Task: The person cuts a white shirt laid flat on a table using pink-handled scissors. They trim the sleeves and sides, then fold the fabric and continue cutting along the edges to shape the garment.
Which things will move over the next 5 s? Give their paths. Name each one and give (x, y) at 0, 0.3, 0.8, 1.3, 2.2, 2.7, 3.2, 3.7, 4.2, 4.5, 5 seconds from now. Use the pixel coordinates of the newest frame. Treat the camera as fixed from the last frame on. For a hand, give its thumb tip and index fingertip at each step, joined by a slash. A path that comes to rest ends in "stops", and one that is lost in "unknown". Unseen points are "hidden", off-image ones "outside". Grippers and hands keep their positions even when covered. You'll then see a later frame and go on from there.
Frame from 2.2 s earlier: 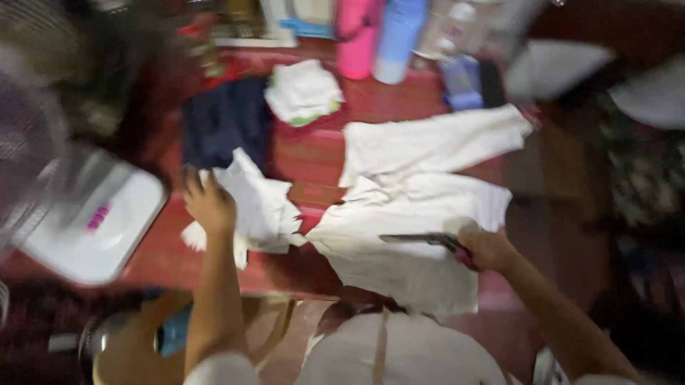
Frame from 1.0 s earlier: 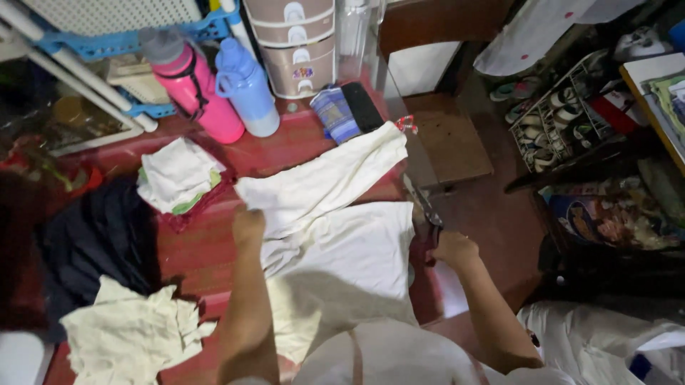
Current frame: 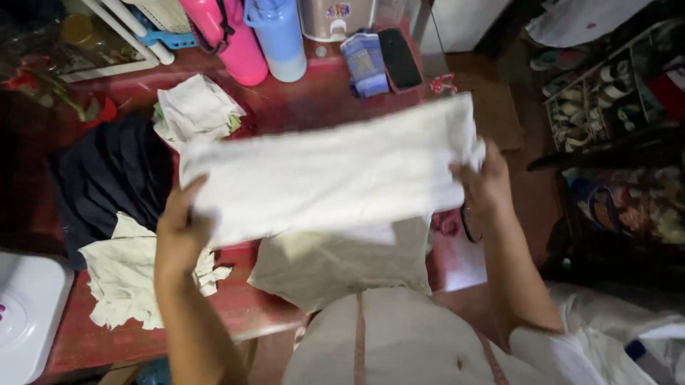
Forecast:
long white fabric strip: (330, 176) (324, 282) (326, 260) (326, 260) (333, 270) (325, 274) (322, 275) (325, 274) (325, 274) (321, 274) (323, 267)
white shirt body: (342, 259) (342, 259) (340, 197) (334, 182) stops
left hand: (212, 218)/(207, 178) (236, 299)/(237, 268) (296, 190)/(285, 171) (240, 194)/(228, 184) (239, 267)/(233, 267) (234, 272)/(229, 274) (235, 272)/(233, 272) (236, 297)/(237, 300) (238, 306)/(239, 305) (248, 292)/(239, 291) (240, 274)/(224, 271)
right hand: (441, 169)/(459, 145) (418, 282)/(424, 272) (375, 190)/(391, 164) (386, 182)/(396, 153) (424, 212)/(432, 213) (421, 214)/(430, 212) (421, 216)/(426, 212) (421, 217)/(428, 216) (427, 217)/(431, 216) (432, 213)/(428, 214) (422, 200)/(426, 194)

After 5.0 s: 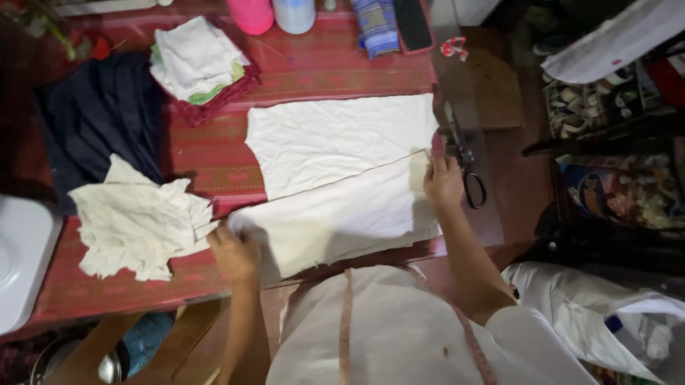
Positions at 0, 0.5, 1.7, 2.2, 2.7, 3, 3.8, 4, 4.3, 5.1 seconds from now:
long white fabric strip: (334, 216) (334, 217) (341, 135) (339, 134) (342, 138) (340, 137) (340, 136) (337, 135) (337, 140) (336, 131)
left hand: (241, 231)/(225, 226) (256, 239)/(233, 233) (251, 157)/(248, 116) (250, 157)/(248, 124) (240, 165)/(228, 155) (225, 155)/(212, 146) (249, 166)/(238, 169) (243, 162)/(230, 170) (236, 168)/(223, 169) (239, 151)/(221, 139)
right hand: (430, 164)/(434, 159) (422, 180)/(430, 179) (439, 133)/(432, 114) (435, 133)/(427, 112) (449, 140)/(442, 123) (455, 134)/(446, 122) (423, 154)/(447, 138) (429, 140)/(446, 129) (425, 149)/(441, 131) (431, 124)/(434, 103)

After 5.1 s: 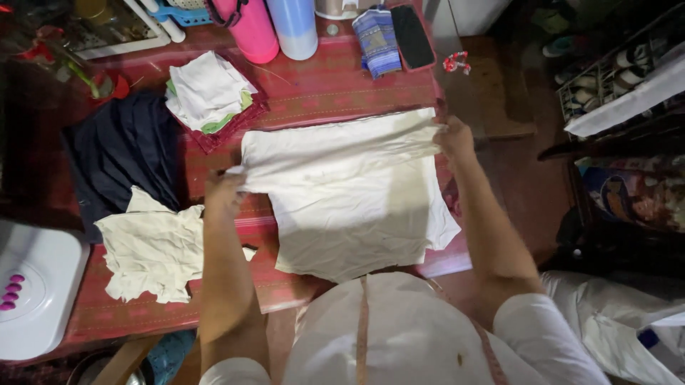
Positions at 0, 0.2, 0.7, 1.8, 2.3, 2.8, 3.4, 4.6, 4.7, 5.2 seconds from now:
long white fabric strip: (339, 152) (339, 149) (346, 164) (360, 228) (360, 228) (353, 231) (344, 171) (343, 162) (343, 163) (347, 156)
long white fabric strip: hidden hidden hidden (346, 157) (350, 147) (335, 110) (335, 110) hidden hidden hidden
left hand: (248, 177)/(230, 166) (237, 172)/(220, 163) (258, 183)/(242, 181) (261, 191)/(250, 189) (264, 155)/(255, 153) (266, 229)/(256, 232) (253, 201)/(248, 165) (324, 167)/(307, 138) (325, 169)/(305, 138) (327, 152)/(313, 130)
right hand: (434, 139)/(435, 119) (444, 131)/(445, 108) (436, 160)/(440, 145) (448, 154)/(448, 156) (433, 125)/(443, 120) (440, 200)/(454, 196) (445, 131)/(453, 135) (432, 133)/(439, 125) (434, 131)/(439, 125) (366, 131)/(378, 111)

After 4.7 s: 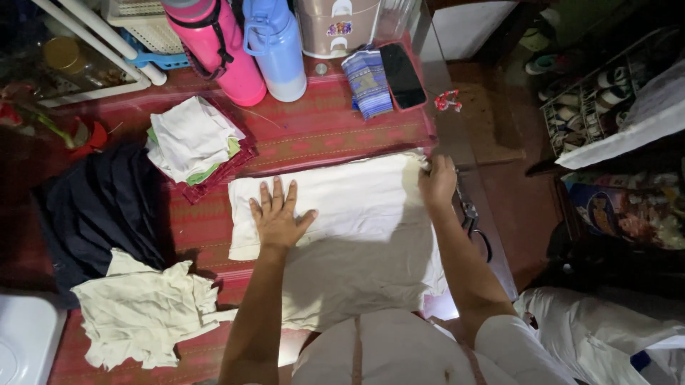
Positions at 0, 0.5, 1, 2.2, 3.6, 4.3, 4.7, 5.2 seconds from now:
pink-handled scissors: (469, 214) (469, 214) (469, 214) (469, 214) (439, 138) (417, 117) stops
long white fabric strip: (334, 203) (338, 198) stops
left hand: (316, 215)/(295, 182) (318, 196)/(302, 176) (259, 209)/(236, 193) (315, 266)/(291, 250) (445, 258)/(418, 248) (454, 206)/(443, 207) (446, 201)/(446, 200) (436, 205)/(433, 205)
right hand: (426, 169)/(432, 164) (357, 174)/(370, 154) (384, 182)/(391, 157) (435, 220)/(429, 204) (429, 138)/(409, 123) (457, 184)/(431, 194) (428, 155)/(425, 165) (433, 177)/(431, 178)

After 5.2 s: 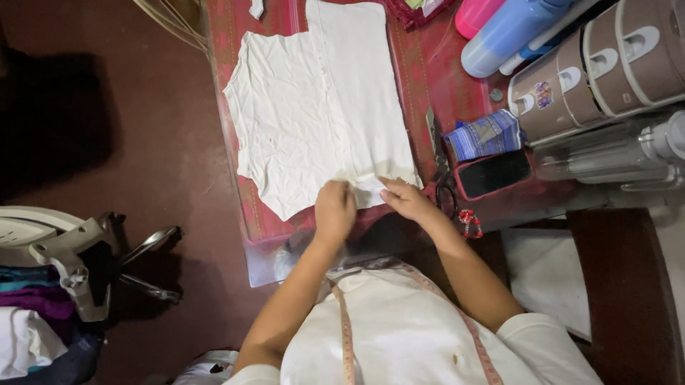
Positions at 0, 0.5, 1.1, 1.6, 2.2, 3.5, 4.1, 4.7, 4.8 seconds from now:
left hand: (350, 191)/(350, 189) (339, 154)/(337, 155) (383, 217)/(384, 194) (387, 183)/(389, 177) (401, 194)/(399, 188) (335, 138)/(333, 135) (331, 126)/(329, 122) (334, 72)/(322, 52) (324, 53)/(314, 46)
right hand: (379, 191)/(378, 193) (361, 208)/(355, 196) (416, 199)/(416, 182) (416, 195)/(421, 182) (419, 196)/(423, 183) (371, 190)/(360, 178) (351, 224)/(347, 191) (348, 171)/(347, 142) (347, 166)/(350, 133)

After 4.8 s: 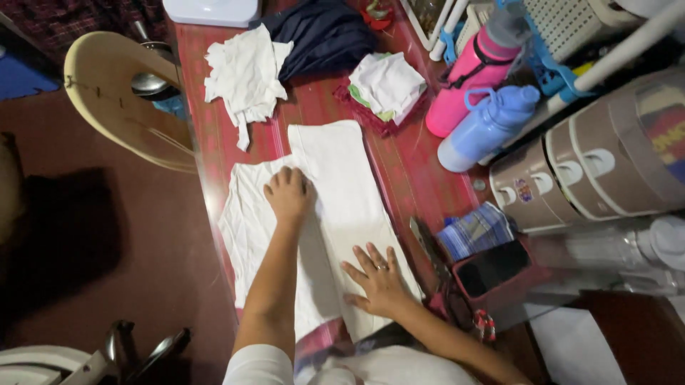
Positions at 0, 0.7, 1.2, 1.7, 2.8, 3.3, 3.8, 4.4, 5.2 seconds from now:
pink-handled scissors: (441, 274) (441, 274) (441, 274) (441, 274) (441, 274) (441, 274) (441, 274) (442, 288) (379, 374)
left hand: (308, 184)/(298, 178) (301, 147)/(298, 146) (293, 148)/(294, 148) (303, 138)/(295, 129) (353, 171)/(346, 147) (286, 211)/(270, 193) (332, 281)/(326, 254) (333, 337)/(322, 300) (341, 322)/(339, 313)
right hand: (344, 298)/(342, 263) (322, 230)/(324, 206) (323, 234)/(324, 210) (351, 121)/(350, 121) (341, 137)/(339, 120) (326, 250)/(326, 221) (342, 346)/(340, 316) (440, 314)/(454, 300) outside

